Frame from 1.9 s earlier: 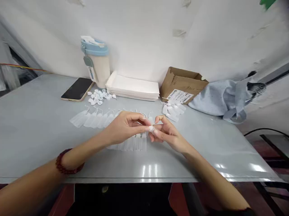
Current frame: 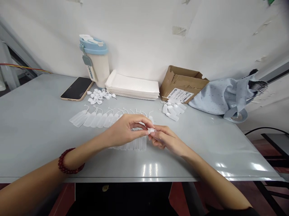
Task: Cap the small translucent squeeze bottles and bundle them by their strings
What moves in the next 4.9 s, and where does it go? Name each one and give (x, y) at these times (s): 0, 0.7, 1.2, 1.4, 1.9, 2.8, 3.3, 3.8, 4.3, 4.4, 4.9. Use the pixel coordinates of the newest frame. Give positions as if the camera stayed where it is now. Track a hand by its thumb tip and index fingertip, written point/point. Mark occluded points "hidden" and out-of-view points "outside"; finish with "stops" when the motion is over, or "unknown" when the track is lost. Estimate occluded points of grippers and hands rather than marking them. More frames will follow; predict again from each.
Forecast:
translucent squeeze bottle with string: (156, 133) (153, 135) (154, 131) (155, 132) (155, 134) (154, 134) (156, 138) (167, 118) (177, 108) stops
small white bottle cap: (151, 130) (151, 134) (151, 132) (152, 131) (151, 133) (151, 135) (152, 138) (160, 115) hidden hidden hidden
left hand: (150, 132)/(154, 130) (152, 134)/(148, 141) (151, 134)/(154, 135) (153, 133)/(156, 133) (153, 134)/(146, 142) (152, 131)/(143, 141) (153, 136)/(145, 145) (143, 114)/(143, 116) (115, 96)/(116, 96) (111, 95)/(111, 95) (111, 96)/(117, 96)
right hand: (150, 132)/(153, 139) (147, 137)/(152, 139) (154, 128)/(158, 138) (156, 126)/(159, 137) (153, 140)/(154, 137) (153, 128)/(158, 136) (151, 125)/(154, 137) (166, 110)/(163, 117) (175, 106)/(173, 104) (176, 107)/(173, 104) (163, 112)/(160, 111)

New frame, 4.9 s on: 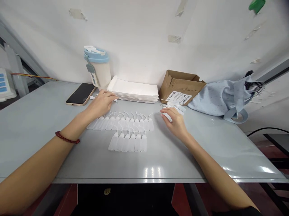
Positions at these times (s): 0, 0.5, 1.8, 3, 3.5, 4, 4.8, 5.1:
translucent squeeze bottle with string: (151, 125) (151, 125) (157, 118) (155, 133) (155, 133) (154, 136) (153, 127) (153, 129)
small white bottle cap: hidden hidden (134, 108) (149, 128) (149, 129) (149, 133) (147, 125) (147, 126)
left hand: (112, 100)/(118, 100) (114, 103)/(116, 104) (137, 108)/(134, 109) (151, 129)/(150, 130) (149, 130)/(152, 130) (151, 134)/(150, 135) (148, 124)/(145, 128) (149, 128)/(147, 127)
right hand: (162, 114)/(159, 113) (151, 129)/(147, 118) (154, 125)/(155, 110) (151, 124)/(150, 135) (151, 123)/(151, 137) (149, 124)/(152, 140) (150, 129)/(148, 128) (152, 124)/(151, 136)

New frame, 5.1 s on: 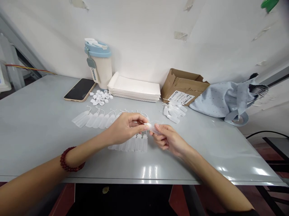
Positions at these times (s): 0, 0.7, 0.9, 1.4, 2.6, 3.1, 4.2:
translucent squeeze bottle with string: (154, 129) (155, 127) (154, 128) (155, 129) (181, 113) (178, 110) (178, 110)
left hand: (151, 128)/(148, 127) (150, 125)/(148, 131) (150, 128)/(149, 131) (150, 127)/(149, 129) (112, 94)/(112, 95) (108, 100)/(106, 99) (109, 103)/(107, 104)
right hand: (154, 124)/(152, 136) (153, 131)/(150, 127) (155, 127)/(153, 136) (154, 125)/(152, 136) (177, 113)/(175, 111) (170, 116)/(168, 114) (142, 157)/(144, 137)

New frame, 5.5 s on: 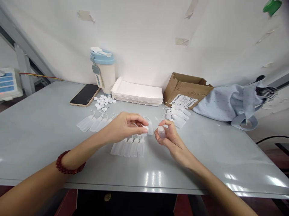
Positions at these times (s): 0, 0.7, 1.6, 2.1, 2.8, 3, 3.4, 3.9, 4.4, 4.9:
translucent squeeze bottle with string: (162, 132) (157, 137) (157, 138) (156, 139) (157, 139) (157, 139) (157, 140) (157, 139) (156, 140) (154, 137)
small white bottle cap: (146, 128) (149, 132) (151, 134) (150, 136) stops
left hand: (150, 131)/(149, 128) (153, 134)/(152, 131) (153, 130)/(151, 132) (150, 137)/(150, 139) (153, 135)/(147, 142) (151, 137)/(151, 140) (152, 137)/(149, 141) (152, 138)/(150, 142) (153, 141)/(151, 144) (153, 134)/(140, 143)
right hand: (161, 139)/(159, 128) (153, 140)/(151, 130) (152, 141)/(152, 132) (151, 141)/(151, 133) (152, 142)/(153, 132) (152, 142)/(152, 132) (152, 142)/(153, 133) (152, 142)/(153, 131) (152, 143)/(153, 133) (149, 140)/(150, 132)

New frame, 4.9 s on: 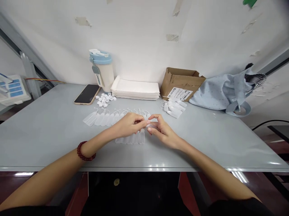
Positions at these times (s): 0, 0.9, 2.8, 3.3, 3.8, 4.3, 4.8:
translucent squeeze bottle with string: (142, 137) (142, 137) (142, 137) (142, 137) (142, 137) (142, 137) (145, 125)
left hand: (151, 122)/(140, 132) (148, 120)/(147, 122) (105, 94)/(107, 96) (107, 106)/(106, 106) (106, 108)/(106, 107) (106, 108)/(106, 108) (128, 102)/(126, 103)
right hand: (148, 128)/(149, 121) (151, 123)/(153, 117) (92, 195)/(103, 194) (106, 154)/(115, 157) (148, 123)/(149, 124) (142, 146)/(143, 131) (144, 134)/(144, 118)

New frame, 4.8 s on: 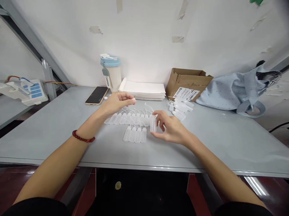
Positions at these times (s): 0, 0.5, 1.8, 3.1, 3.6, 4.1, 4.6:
translucent squeeze bottle with string: (153, 123) (157, 118) (155, 119) (155, 121) (159, 123) stops
small white bottle cap: (134, 100) (149, 109) (151, 118) (151, 120) (153, 122) stops
left hand: (136, 101)/(134, 102) (151, 108)/(151, 111) (153, 117)/(150, 118) (155, 120)/(151, 125) (155, 122)/(153, 123) (157, 119)/(147, 128) (156, 124)/(154, 127)
right hand: (152, 132)/(152, 117) (156, 125)/(152, 111) (151, 123)/(155, 117) (153, 119)/(154, 122) (154, 118)/(157, 123) (155, 117)/(154, 123) (156, 113)/(156, 121)

